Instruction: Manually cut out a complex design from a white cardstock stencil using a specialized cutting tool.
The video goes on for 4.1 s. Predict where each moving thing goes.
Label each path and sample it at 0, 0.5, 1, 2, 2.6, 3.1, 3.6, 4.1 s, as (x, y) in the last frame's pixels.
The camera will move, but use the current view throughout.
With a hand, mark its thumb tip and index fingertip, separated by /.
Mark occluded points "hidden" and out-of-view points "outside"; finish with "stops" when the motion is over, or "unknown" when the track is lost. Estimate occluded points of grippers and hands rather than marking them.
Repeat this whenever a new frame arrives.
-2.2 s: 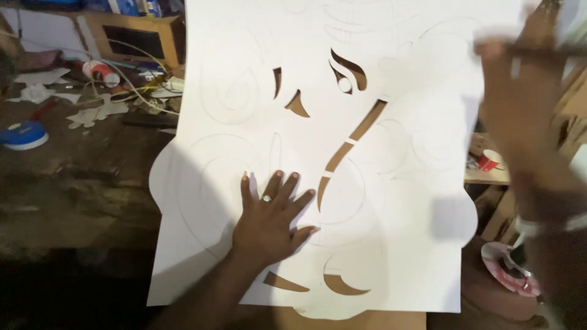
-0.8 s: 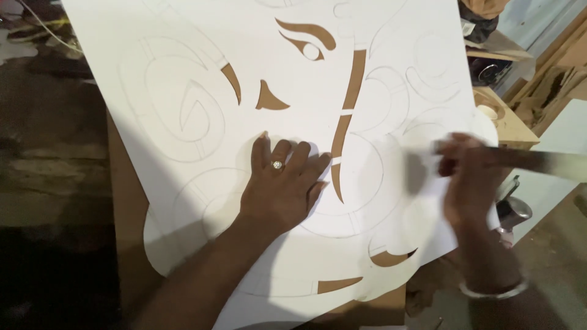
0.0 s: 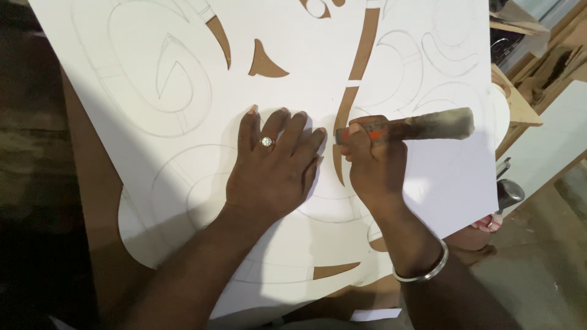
flat metal cutting blade with taped end: (405, 129) (402, 129) (398, 126) (388, 126) (387, 127) (398, 130) (396, 129) (403, 118)
right hand: (356, 126)/(349, 130) (353, 127)/(346, 132) (350, 126)/(344, 133) (341, 130)/(336, 133) (339, 132)/(335, 136) (348, 133)/(344, 131) (346, 131)/(343, 130) (341, 130)/(338, 129)

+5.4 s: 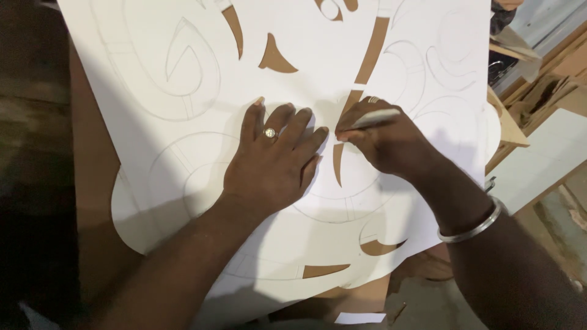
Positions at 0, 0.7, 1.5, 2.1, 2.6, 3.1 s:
flat metal cutting blade with taped end: (369, 121) (397, 131) (511, 184) hidden hidden hidden
left hand: (318, 157)/(321, 129) (321, 164)/(326, 131) (324, 181)/(327, 138) (320, 179)/(319, 141) (317, 182)/(320, 146) (318, 196)/(332, 149)
right hand: (341, 138)/(344, 138) (350, 135)/(347, 137) (565, 209)/(497, 167) unknown

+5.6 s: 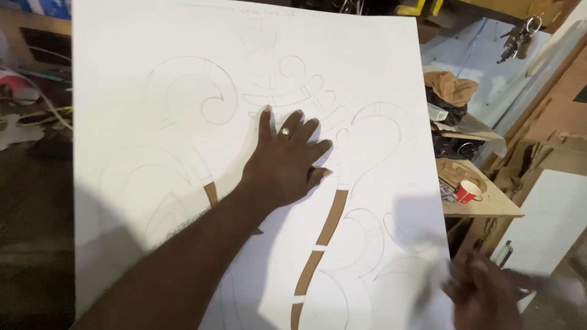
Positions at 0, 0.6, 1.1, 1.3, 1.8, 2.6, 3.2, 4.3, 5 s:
flat metal cutting blade with taped end: (518, 280) (402, 147) (394, 141) (395, 142) (393, 142) (391, 141) (389, 139) (382, 137) (390, 138)
right hand: (475, 322)/(471, 308) (362, 153)/(353, 157) (352, 150)/(347, 163) (352, 149)/(347, 160) (349, 151)/(345, 163) (346, 150)/(342, 163) (345, 149)/(342, 159) (342, 157)/(341, 169) (347, 149)/(343, 162)

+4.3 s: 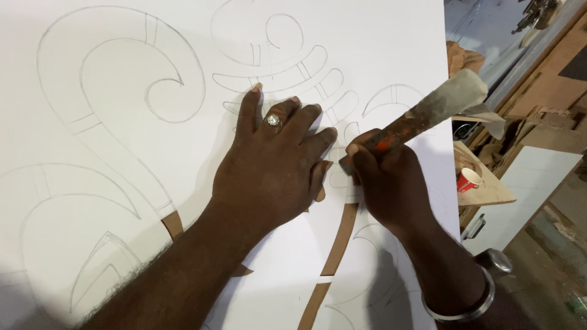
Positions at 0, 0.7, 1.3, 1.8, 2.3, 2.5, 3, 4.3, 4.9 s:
flat metal cutting blade with taped end: (413, 124) (425, 126) (419, 112) (417, 120) (426, 159) (424, 156) (417, 137) (413, 152) (429, 151)
right hand: (355, 146)/(351, 161) (364, 136)/(355, 152) (361, 135)/(355, 153) (359, 148)/(355, 160) (364, 163)/(356, 171) (357, 161)/(350, 173) (355, 156)/(350, 166) (353, 175)/(347, 181) (363, 159)/(356, 169)

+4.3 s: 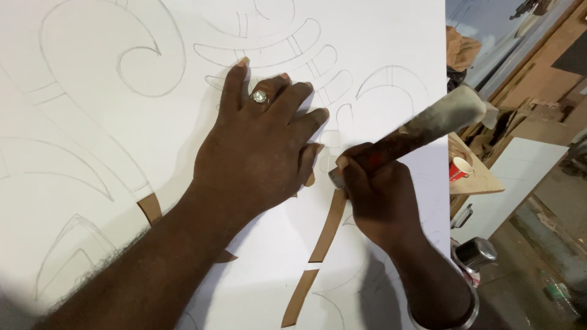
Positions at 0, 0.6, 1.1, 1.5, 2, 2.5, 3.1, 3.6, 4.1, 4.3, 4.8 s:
flat metal cutting blade with taped end: (407, 138) (424, 137) (415, 125) (412, 131) (423, 155) (392, 127) (387, 125) (364, 121) (367, 127) (357, 129) (346, 132)
left hand: (315, 150)/(318, 114) (316, 150)/(316, 116) (316, 149)/(314, 115) (316, 149)/(314, 113) (316, 149)/(318, 114) (319, 167)/(317, 112) (319, 166)/(319, 110) (318, 165)/(320, 112) (318, 166)/(322, 111) (316, 164)/(324, 109) (317, 169)/(319, 111)
right hand: (345, 161)/(339, 168) (356, 145)/(349, 155) (351, 146)/(343, 157) (349, 156)/(343, 167) (356, 162)/(349, 163) (344, 160)/(342, 160) (338, 168)/(335, 160) (336, 169)/(338, 165) (334, 168)/(335, 164) (333, 168)/(331, 159) (339, 173)/(340, 162)

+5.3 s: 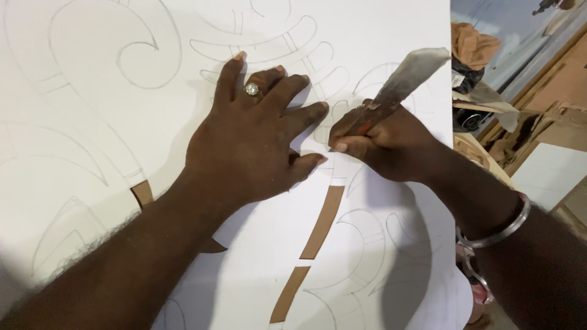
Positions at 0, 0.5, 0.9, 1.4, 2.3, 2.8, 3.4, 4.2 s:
flat metal cutting blade with taped end: (387, 99) (382, 102) (385, 102) (387, 102) (362, 102) (390, 87) (390, 93) (391, 69)
right hand: (337, 145)/(337, 142) (334, 146)/(335, 143) (337, 146)/(337, 142) (338, 150)/(337, 145) (337, 152)/(339, 143) (335, 134)/(336, 134) stops

